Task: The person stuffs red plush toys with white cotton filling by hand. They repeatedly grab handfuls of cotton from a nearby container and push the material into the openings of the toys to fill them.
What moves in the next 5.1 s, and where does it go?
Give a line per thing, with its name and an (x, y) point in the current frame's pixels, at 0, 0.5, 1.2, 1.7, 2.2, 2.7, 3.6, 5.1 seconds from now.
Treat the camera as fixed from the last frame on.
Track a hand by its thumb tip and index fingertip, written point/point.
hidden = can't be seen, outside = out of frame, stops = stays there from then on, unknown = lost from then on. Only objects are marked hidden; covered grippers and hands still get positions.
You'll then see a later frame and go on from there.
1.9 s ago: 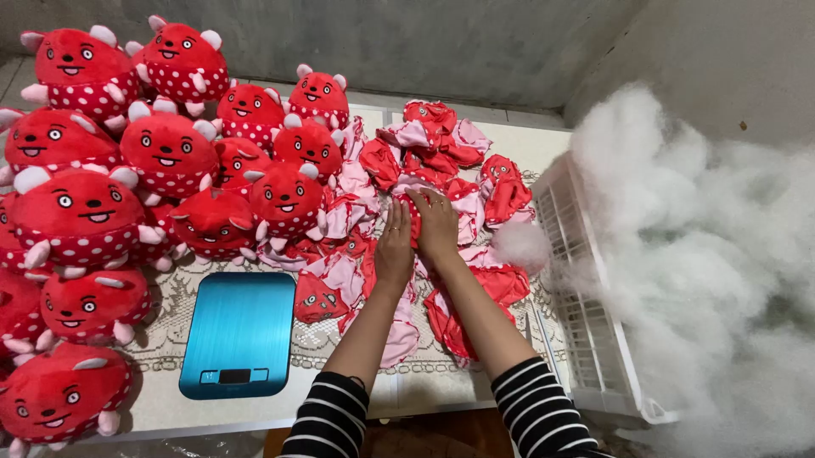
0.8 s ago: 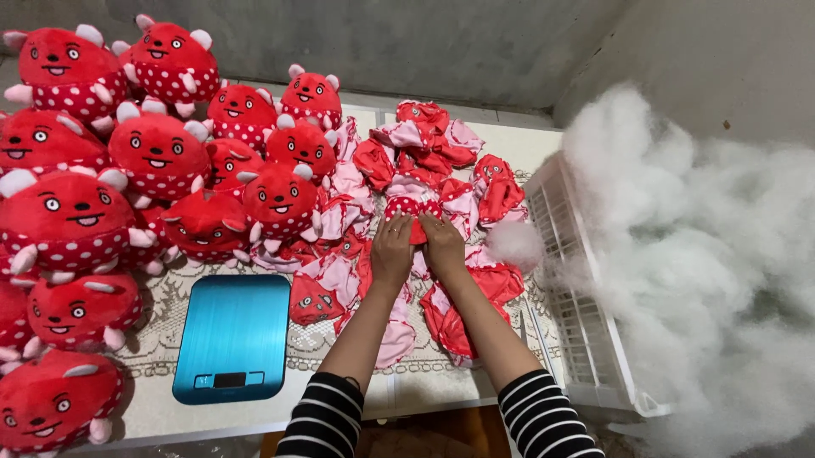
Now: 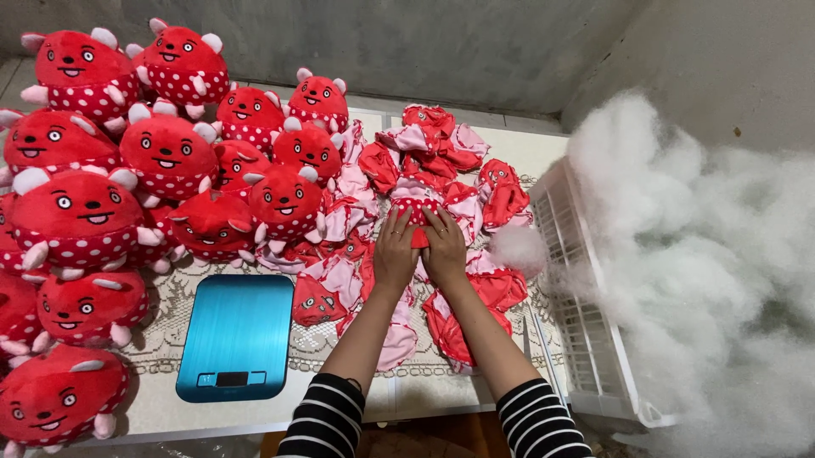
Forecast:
small white cotton ball: (517, 248) (517, 248) (517, 248) (504, 243) (485, 240) (484, 241) (491, 241) (513, 240)
left hand: (419, 237)/(417, 225) (417, 234)/(414, 212) (433, 246)/(438, 219) (455, 247)/(466, 220) (471, 238)/(475, 233) (479, 233)/(480, 226) (460, 228)/(457, 224) (418, 224)/(418, 199)
right hand: (425, 233)/(420, 228) (419, 240)/(402, 230) (443, 237)/(437, 215) (504, 249)/(502, 222) (482, 260)/(496, 213) (490, 247)/(487, 231) (487, 240)/(503, 195) (427, 221)/(430, 207)

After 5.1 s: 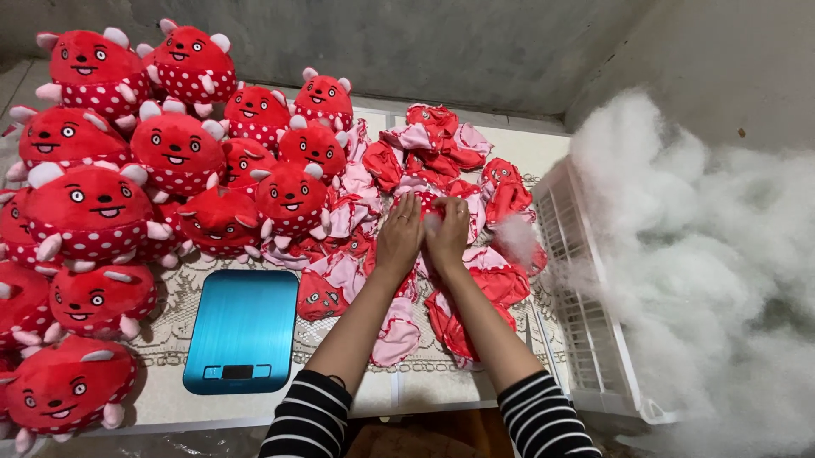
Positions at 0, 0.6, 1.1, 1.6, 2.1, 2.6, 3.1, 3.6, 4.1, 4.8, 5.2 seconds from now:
left hand: (421, 222)/(421, 197) (418, 224)/(417, 199) (420, 226)/(419, 203) (408, 251)/(426, 207) (418, 235)/(421, 204) (418, 234)/(426, 206) (409, 228)/(415, 207) (405, 224)/(410, 203) (411, 225)/(418, 202) (411, 237)/(418, 214) (413, 228)/(414, 224)
right hand: (431, 218)/(433, 204) (426, 260)/(432, 222) (423, 213)/(425, 197) (428, 222)/(427, 194) (429, 219)/(431, 195) (429, 211)/(422, 187) (428, 201)/(428, 205) (418, 224)/(419, 211) (428, 210)/(425, 203) (430, 232)/(421, 217) (428, 236)/(431, 229)

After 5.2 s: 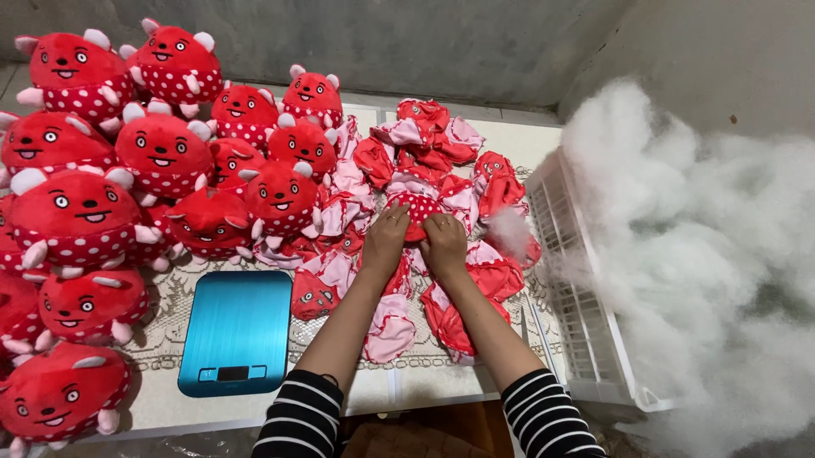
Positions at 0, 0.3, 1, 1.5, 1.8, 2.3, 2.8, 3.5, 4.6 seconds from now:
large white cotton clump: hidden hidden hidden (582, 115) (582, 115) (601, 145) (597, 178) (597, 189) (586, 211)
left hand: (407, 224)/(408, 220) (413, 230)/(410, 219) (466, 217)/(467, 189) (555, 200)/(580, 158) (562, 191)/(599, 122) (614, 216)/(612, 213) (567, 222)/(594, 191) (561, 225)/(606, 192) (572, 211)/(577, 211)
right hand: (422, 232)/(425, 225) (418, 230)/(412, 204) (492, 216)/(495, 198) (589, 222)/(636, 190) (587, 226)/(639, 202) (602, 228)/(652, 184) (607, 270)/(609, 250) (609, 253)/(601, 240) (559, 260)/(616, 180)

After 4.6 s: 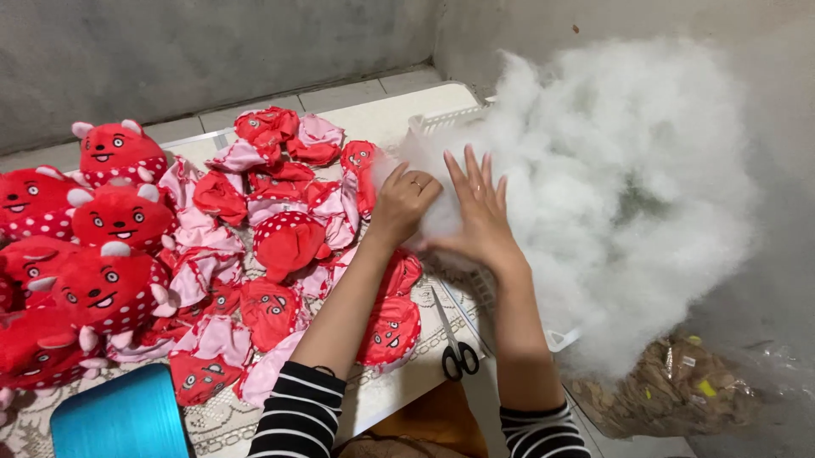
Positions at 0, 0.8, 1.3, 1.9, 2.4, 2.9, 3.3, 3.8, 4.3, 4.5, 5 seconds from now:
large white cotton clump: (436, 191) (372, 206) (364, 201) (304, 157) (366, 204) (367, 205) (378, 207) (387, 208) (367, 211) stops
left hand: (429, 191)/(434, 190) (357, 206)/(369, 191) (344, 205)/(349, 197) (282, 180)/(284, 167) (361, 225)/(374, 202) (331, 229)/(333, 208) (330, 256)/(322, 218) (316, 256)/(301, 227) (298, 233)/(297, 223) (284, 229)/(286, 231) (280, 233)/(259, 220)
right hand: (424, 253)/(445, 155) (400, 229)/(382, 187) (415, 223)/(408, 213) (426, 235)/(428, 224) (389, 255)/(375, 188) (397, 210)/(388, 200) (339, 275)/(299, 213) (345, 236)/(331, 221) (309, 230)/(292, 215) (314, 219)/(294, 205) (307, 232)/(321, 197)

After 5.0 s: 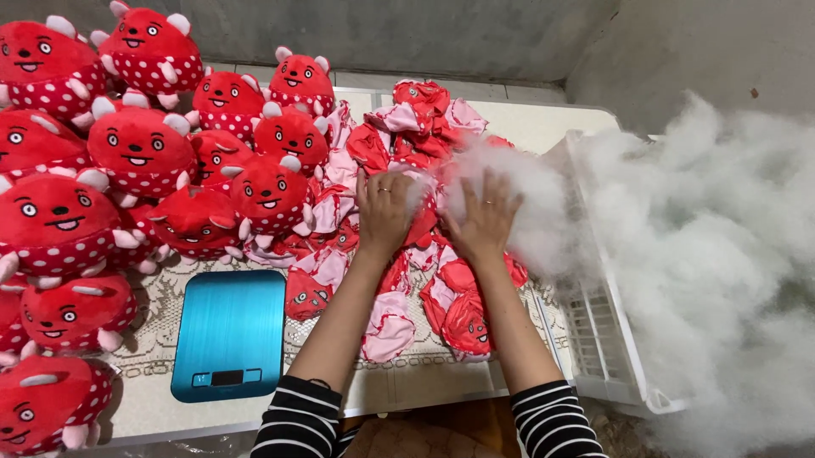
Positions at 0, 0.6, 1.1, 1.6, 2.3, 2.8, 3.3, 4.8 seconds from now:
red polka-dot plush toy shell: (418, 214) (407, 213) (410, 201) (410, 201) (410, 201) (393, 206) (403, 202) (407, 206)
left hand: (427, 199)/(409, 181) (410, 225)/(408, 191) (391, 202)/(386, 173) (391, 214)/(386, 186) (392, 217)/(385, 191) (390, 219)/(385, 191) (391, 218)/(386, 191) (393, 228)/(394, 190)
right hand: (439, 207)/(463, 179) (413, 219)/(405, 191) (399, 207)/(392, 195) (404, 227)/(398, 213) (401, 236)/(389, 204) (394, 192)/(394, 195) (403, 223)/(398, 199) (415, 198)/(392, 187)

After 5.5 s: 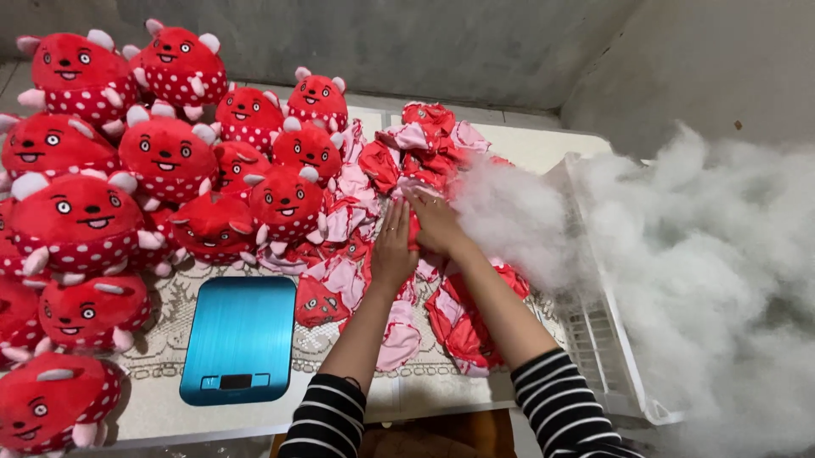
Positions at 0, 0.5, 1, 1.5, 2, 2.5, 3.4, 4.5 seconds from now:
left hand: (408, 240)/(407, 205) (402, 243)/(406, 206) (403, 242)/(403, 204) (406, 229)/(401, 205) (412, 231)/(410, 206) (408, 229)/(402, 204) (400, 239)/(406, 226) (398, 236)/(408, 212)
right hand: (421, 233)/(401, 187) (419, 220)/(397, 194) (423, 229)/(411, 193) (425, 220)/(412, 199) (431, 235)/(418, 211) (417, 240)/(408, 221) (412, 236)/(405, 217) (416, 237)/(418, 226)

